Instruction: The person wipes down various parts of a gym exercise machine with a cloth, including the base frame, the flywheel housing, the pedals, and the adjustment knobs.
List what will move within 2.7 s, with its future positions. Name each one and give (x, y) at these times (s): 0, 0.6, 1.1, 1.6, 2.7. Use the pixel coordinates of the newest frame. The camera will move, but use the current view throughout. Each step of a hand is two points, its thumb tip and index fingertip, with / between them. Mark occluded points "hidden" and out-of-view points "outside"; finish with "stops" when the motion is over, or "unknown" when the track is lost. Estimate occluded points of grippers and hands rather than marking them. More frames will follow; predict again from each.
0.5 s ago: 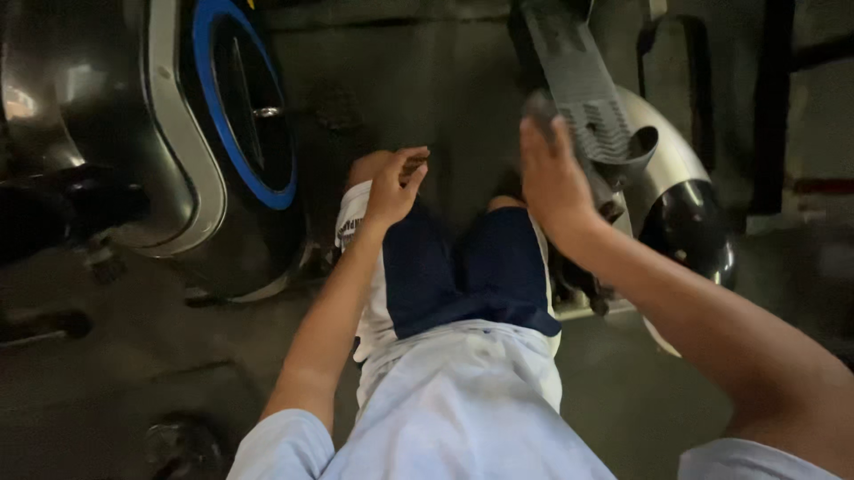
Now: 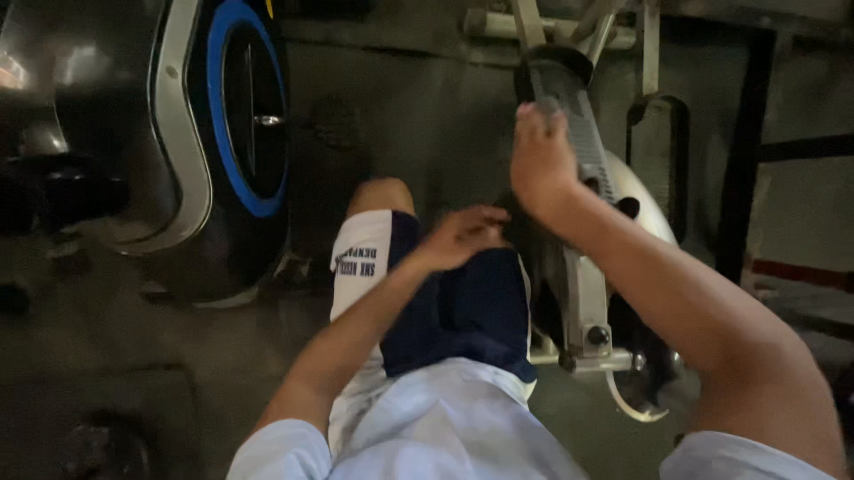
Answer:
small grey cleaning cloth: (547, 115) (539, 122) (533, 128) (576, 237) (649, 201)
left hand: (497, 229)/(504, 223) (544, 223)/(540, 215) (526, 208)/(516, 196) (535, 167)/(521, 139) (557, 238)/(535, 141)
right hand: (520, 168)/(522, 132) (513, 154)/(513, 132) (519, 175)/(522, 154) (571, 283)/(549, 247) (640, 228)/(657, 195)

